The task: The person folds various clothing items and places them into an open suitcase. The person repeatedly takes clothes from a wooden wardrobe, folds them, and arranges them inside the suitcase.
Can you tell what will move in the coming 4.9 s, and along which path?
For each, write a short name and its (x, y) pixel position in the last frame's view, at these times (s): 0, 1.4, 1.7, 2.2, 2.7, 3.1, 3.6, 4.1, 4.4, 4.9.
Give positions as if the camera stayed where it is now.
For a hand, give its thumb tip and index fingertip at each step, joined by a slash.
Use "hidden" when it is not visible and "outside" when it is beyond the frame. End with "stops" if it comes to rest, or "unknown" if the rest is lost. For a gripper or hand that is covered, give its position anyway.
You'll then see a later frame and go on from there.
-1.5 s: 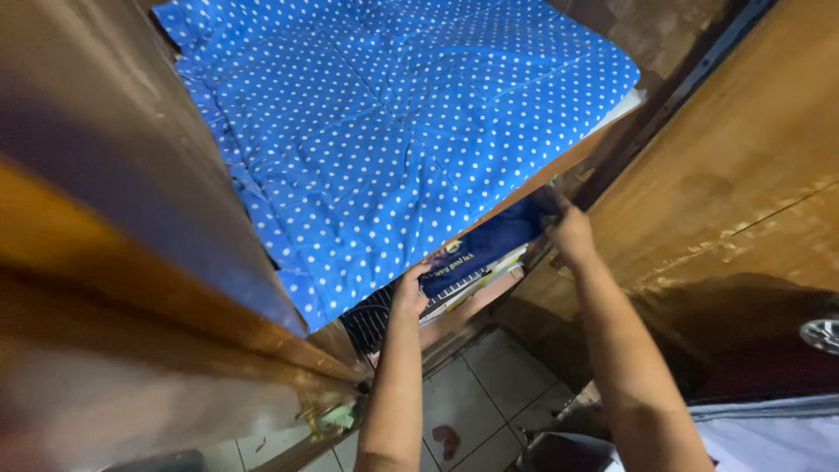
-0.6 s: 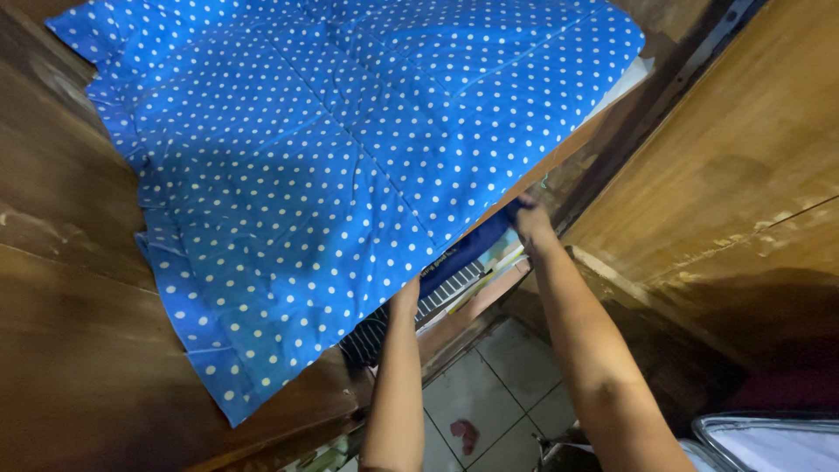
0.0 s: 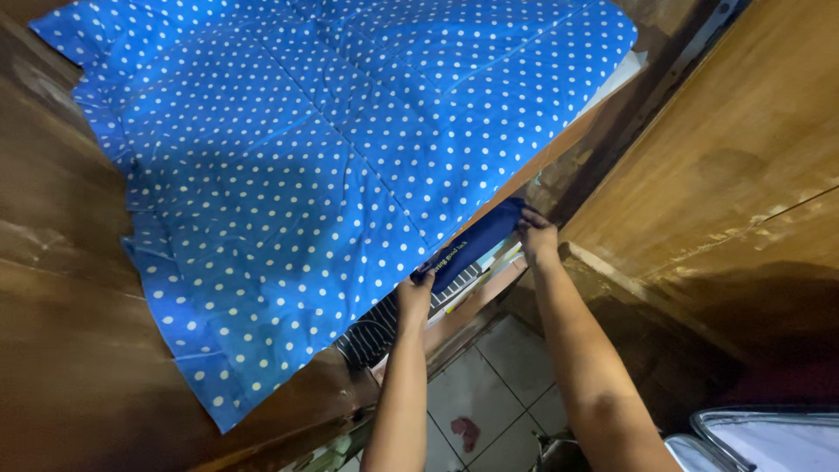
left hand: (434, 271)/(416, 256) (470, 282)/(447, 252) (559, 349)/(551, 308) outside outside outside outside outside outside outside
right hand: (518, 219)/(518, 209) (508, 313)/(517, 275) (590, 384)/(595, 332) outside outside outside outside outside outside outside

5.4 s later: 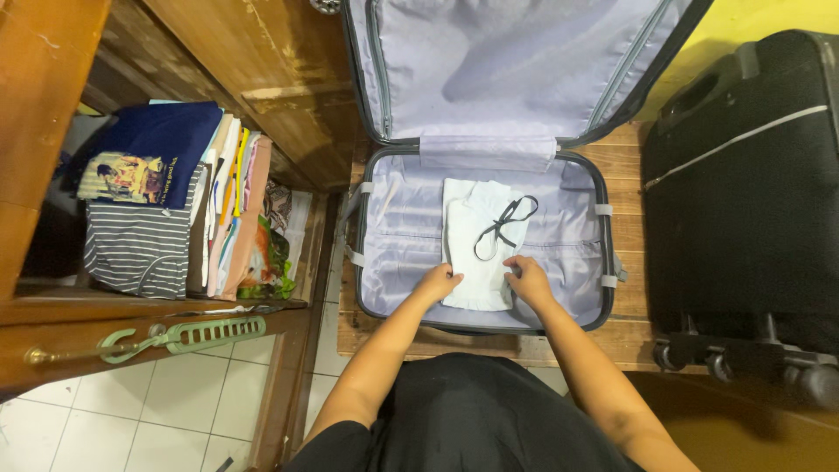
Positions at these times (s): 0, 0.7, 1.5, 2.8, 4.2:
white garment with black ribbon: (482, 244) (482, 239) (493, 263) (477, 242) (310, 235)
left hand: (462, 277)/(452, 275) (460, 277)/(442, 257) (476, 240)/(476, 231) (432, 237)/(424, 231) (264, 285)/(241, 256)
right hand: (505, 275)/(507, 264) (478, 299)/(477, 270) (532, 306)/(517, 295) (523, 273)/(529, 251) (373, 245)/(346, 200)

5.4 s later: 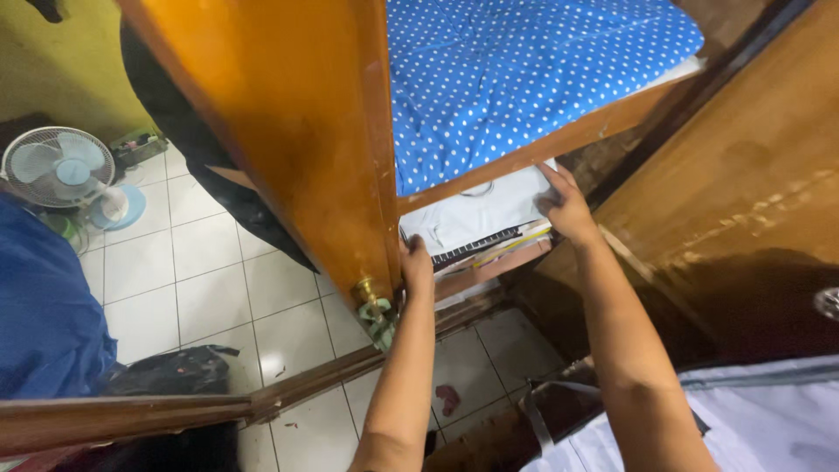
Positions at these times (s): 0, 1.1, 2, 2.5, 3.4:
white garment with black ribbon: (478, 210) (464, 209) (454, 219) stops
left hand: (418, 234)/(398, 223) (419, 234)/(397, 212) (473, 272)/(460, 236) (671, 382)/(711, 344) outside
right hand: (541, 204)/(541, 168) (509, 188)/(510, 168) (524, 257)/(526, 229) (695, 413)/(717, 381) outside

